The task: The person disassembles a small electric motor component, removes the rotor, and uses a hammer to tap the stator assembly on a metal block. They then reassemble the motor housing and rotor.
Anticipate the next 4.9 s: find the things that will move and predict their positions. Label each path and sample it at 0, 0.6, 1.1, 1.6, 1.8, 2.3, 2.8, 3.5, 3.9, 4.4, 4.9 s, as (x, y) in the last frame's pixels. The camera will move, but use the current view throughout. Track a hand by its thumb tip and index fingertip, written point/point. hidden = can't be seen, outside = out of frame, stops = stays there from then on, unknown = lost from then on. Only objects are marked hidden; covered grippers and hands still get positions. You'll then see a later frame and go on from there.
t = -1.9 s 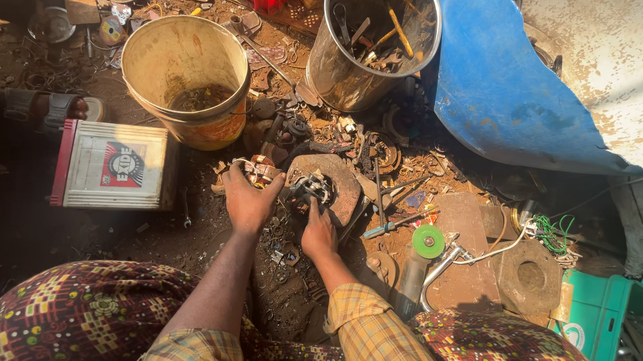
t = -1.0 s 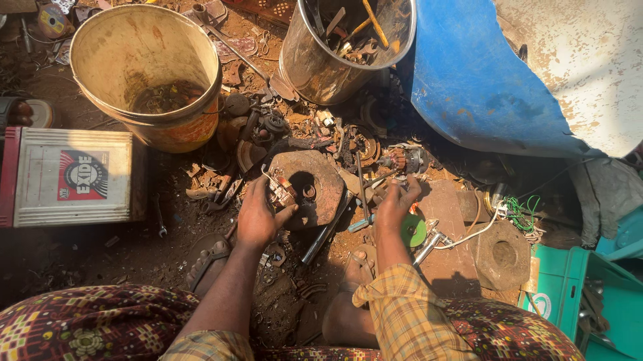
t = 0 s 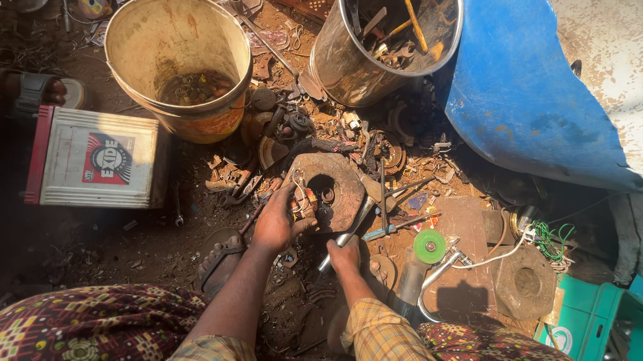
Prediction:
steel-handled hammer: (353, 227) (377, 195) (331, 234) (342, 230) (359, 224) (351, 231) (347, 230) (388, 211) (360, 221) (362, 228) (365, 240)
right hand: (333, 244)/(352, 240) (364, 224)/(365, 216) (324, 250)/(331, 233) (328, 244)/(335, 235) (342, 235)/(350, 225) (337, 237)/(347, 218) (330, 246)/(338, 229) (357, 221)/(366, 218) (342, 234)/(347, 224) (339, 236)/(345, 227) (340, 244)/(348, 241)

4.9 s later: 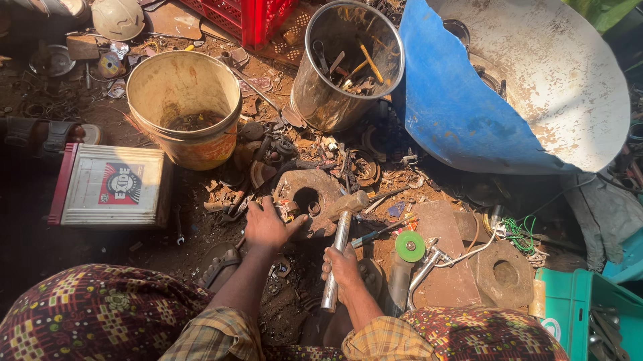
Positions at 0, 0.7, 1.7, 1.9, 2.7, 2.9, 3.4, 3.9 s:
steel-handled hammer: (342, 237) (338, 237) (339, 218) (313, 231) (335, 211) (331, 220) (339, 213) (348, 206)
left hand: (304, 222)/(267, 198) (296, 230)/(269, 217) (294, 233)/(271, 196) stops
right hand: (325, 249)/(333, 247) (324, 251)/(331, 248) (322, 241)/(329, 230) (305, 254)/(312, 242) (321, 236)/(331, 223) (312, 239)/(321, 226) (317, 235)/(324, 225) (324, 229)/(333, 226)

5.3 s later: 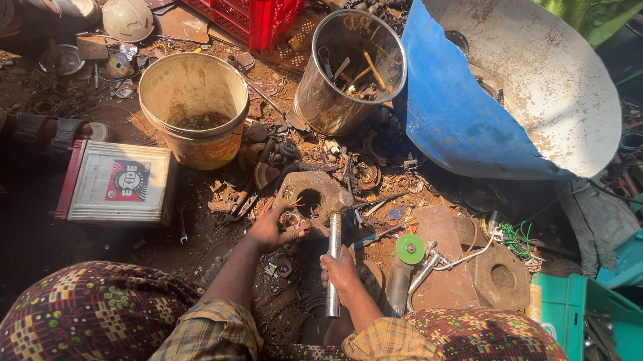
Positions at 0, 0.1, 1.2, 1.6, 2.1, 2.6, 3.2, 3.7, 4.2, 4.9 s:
motor stator with copper windings: (291, 222) (292, 224) (286, 215) (281, 217) (284, 218) (282, 218) (307, 204) (339, 220) (352, 268) (344, 252)
steel-handled hammer: (336, 239) (335, 239) (317, 231) (315, 238) (320, 241) (341, 234) (330, 242) (339, 213) stops
left hand: (303, 235)/(286, 207) (303, 236)/(286, 212) (281, 215)/(273, 210) (278, 215)/(275, 211) (280, 215)/(271, 213) (285, 216)/(270, 210) (285, 185)/(309, 185) (312, 204)/(334, 203) (324, 248)/(341, 227) (363, 290)/(331, 211)
right hand: (322, 258)/(328, 252) (322, 257)/(328, 252) (306, 257)/(314, 242) (304, 260)/(311, 247) (307, 263)/(316, 249) (334, 256)/(349, 246) (328, 243)/(339, 238) (364, 228)/(357, 203) (380, 261)/(369, 250) (359, 244)/(361, 250)

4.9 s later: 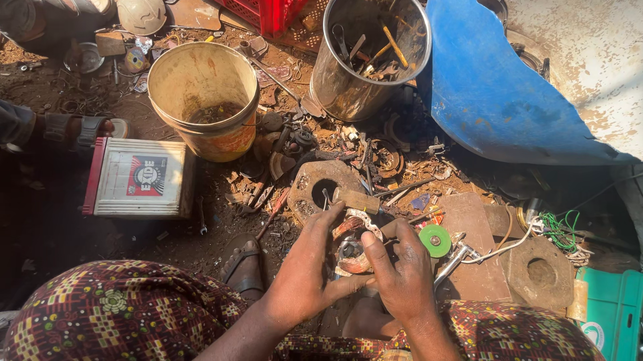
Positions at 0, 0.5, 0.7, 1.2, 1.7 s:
motor stator with copper windings: (356, 245) (358, 242) (358, 244) (347, 238) (338, 234)
left hand: (374, 286)/(339, 202) (370, 282)/(344, 212) (379, 279)/(346, 211) (351, 243)/(335, 221) (305, 212)/(304, 209)
right hand: (372, 236)/(376, 243) (405, 243)/(384, 222) (398, 248)/(366, 232) (360, 258)/(355, 225) (324, 258)/(355, 222)

